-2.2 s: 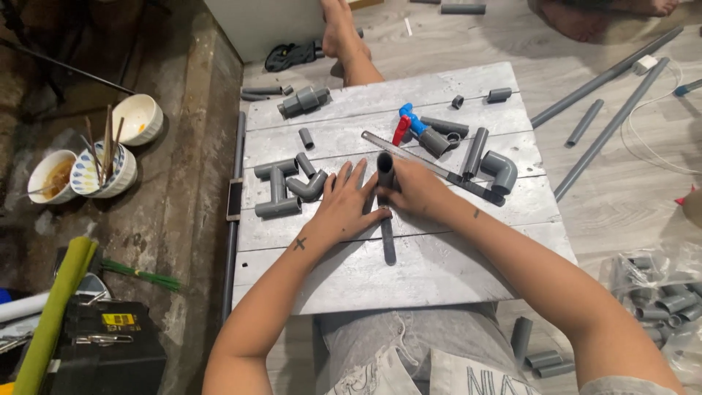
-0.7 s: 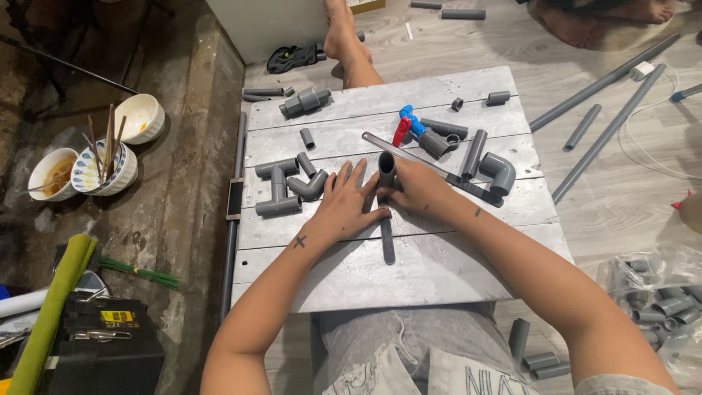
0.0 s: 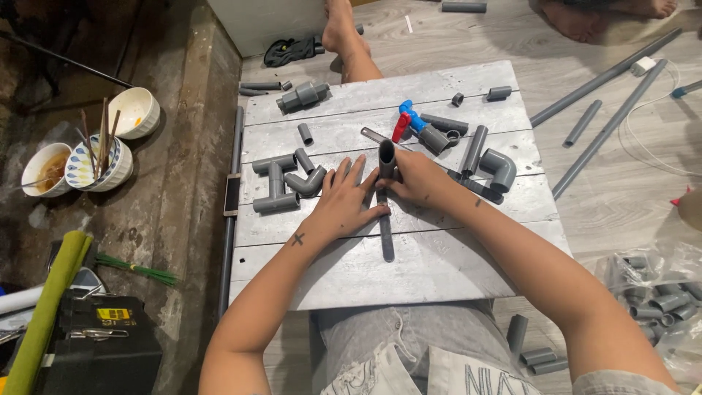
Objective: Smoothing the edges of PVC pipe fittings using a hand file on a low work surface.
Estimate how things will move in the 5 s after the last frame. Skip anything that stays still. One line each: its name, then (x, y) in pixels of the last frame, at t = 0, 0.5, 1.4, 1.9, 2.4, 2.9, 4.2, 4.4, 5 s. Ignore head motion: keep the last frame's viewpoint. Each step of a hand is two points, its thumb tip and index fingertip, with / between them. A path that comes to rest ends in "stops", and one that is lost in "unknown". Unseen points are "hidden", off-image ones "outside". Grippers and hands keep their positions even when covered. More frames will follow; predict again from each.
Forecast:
short gray PVC pipe with angled cut end: (386, 160) (384, 174) (393, 155) (390, 167) (388, 168) (387, 174) stops
left hand: (390, 207)/(377, 169) (389, 208)/(379, 166) (391, 208)/(378, 169) (391, 208)/(378, 169) (391, 209)/(379, 168) (391, 210)/(379, 168) (296, 211)/(321, 198) (157, 200)/(167, 173) (245, 212)/(227, 196)
right hand: (382, 184)/(388, 171) (383, 194)/(386, 179) (385, 180)/(391, 165) (386, 185)/(391, 169) (379, 188)/(386, 176) (377, 196)/(385, 183) stops

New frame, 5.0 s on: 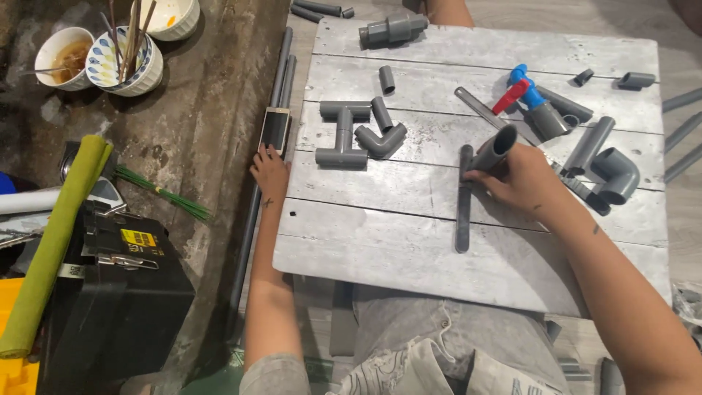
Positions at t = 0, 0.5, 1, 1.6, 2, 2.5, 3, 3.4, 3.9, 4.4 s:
short gray PVC pipe with angled cut end: (494, 151) (507, 149) (519, 146) (518, 148) (521, 143) (523, 142) (519, 147) (521, 134) (535, 116) (541, 114)
flat dark hand file: (464, 199) (464, 199) (464, 199) (464, 199) (464, 199) (464, 199) (464, 199) (474, 204) (478, 203) (486, 198)
white smartphone: (274, 132) (285, 140) (291, 147) (300, 165) (300, 163) (298, 172) (305, 185) stops
left hand: (288, 165)/(270, 145) (298, 155)/(296, 128) (302, 160)/(300, 130) (302, 165)/(305, 149) (309, 172)/(313, 164) (302, 199)/(310, 172) (308, 201)/(317, 196) (474, 256)/(487, 212) (483, 222)/(486, 197) (483, 169)/(477, 153)
right hand: (474, 179)/(482, 160) (487, 179)/(496, 164) (497, 179)/(507, 162) (496, 180)/(507, 166) (497, 177)/(509, 165) (500, 175)/(511, 163) (502, 177)/(505, 159) (494, 165)/(500, 142) (505, 147)/(504, 135) (517, 143)/(512, 131)

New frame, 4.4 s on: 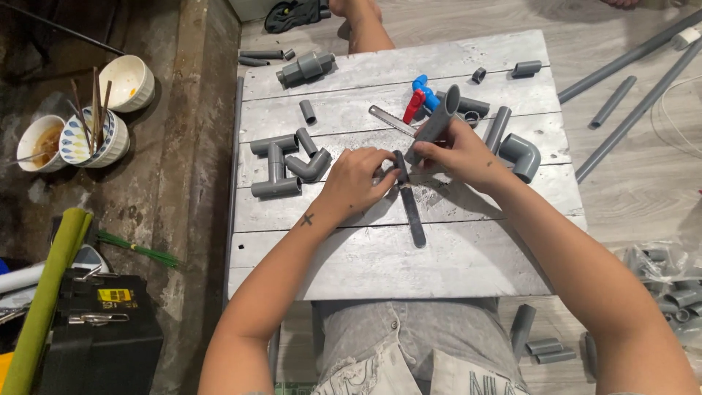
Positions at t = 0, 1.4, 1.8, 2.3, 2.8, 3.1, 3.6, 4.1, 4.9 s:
short gray PVC pipe with angled cut end: (435, 122) (410, 139) (414, 142) (414, 143) (420, 134) (419, 131) (417, 127) (428, 134) (423, 129)
flat dark hand file: (408, 199) (410, 202) (412, 203) (411, 202) (415, 201) (418, 197) (421, 197) (426, 193) (428, 199)
left hand: (398, 173)/(393, 160) (416, 196)/(393, 148) (415, 197)/(399, 147) (405, 171)/(405, 157) (410, 178)/(406, 161) (424, 193)/(401, 143) (426, 194)/(401, 143) stops
right hand: (420, 147)/(418, 138) (404, 162)/(410, 148) (404, 161)/(411, 148) (400, 167)/(404, 147) (395, 120)/(406, 150) (399, 113)/(407, 146) (402, 107)/(406, 140) (408, 116)/(413, 145) (407, 109)/(412, 133)

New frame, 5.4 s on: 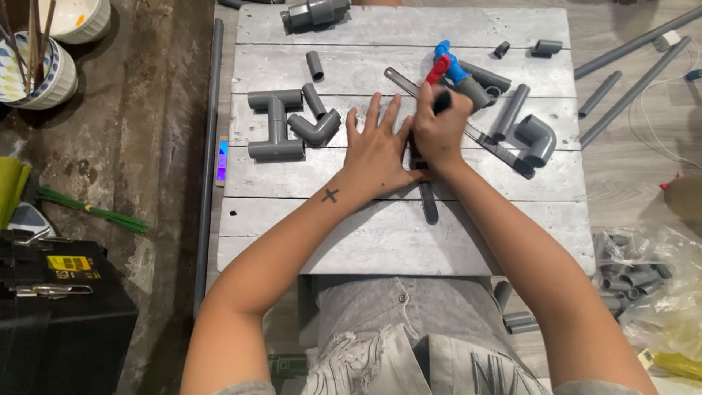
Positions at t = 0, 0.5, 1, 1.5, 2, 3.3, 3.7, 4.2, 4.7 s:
short gray PVC pipe with angled cut end: (438, 110) (440, 105) (437, 97) (446, 99) (442, 88) (442, 93) (441, 96) (440, 87) (446, 100)
right hand: (424, 88)/(423, 114) (424, 80)/(423, 111) (421, 76)/(421, 108) (431, 80)/(426, 109) (431, 71)/(426, 99) (428, 75)/(426, 105) (427, 74)/(426, 107) (425, 65)/(427, 97) (434, 77)/(429, 106)

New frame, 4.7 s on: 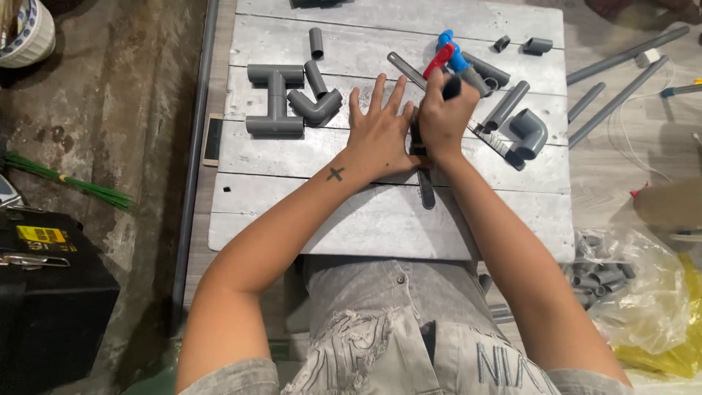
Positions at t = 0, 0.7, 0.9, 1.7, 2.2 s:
short gray PVC pipe with angled cut end: (448, 94) (444, 96) (441, 84) (441, 81) (442, 94)

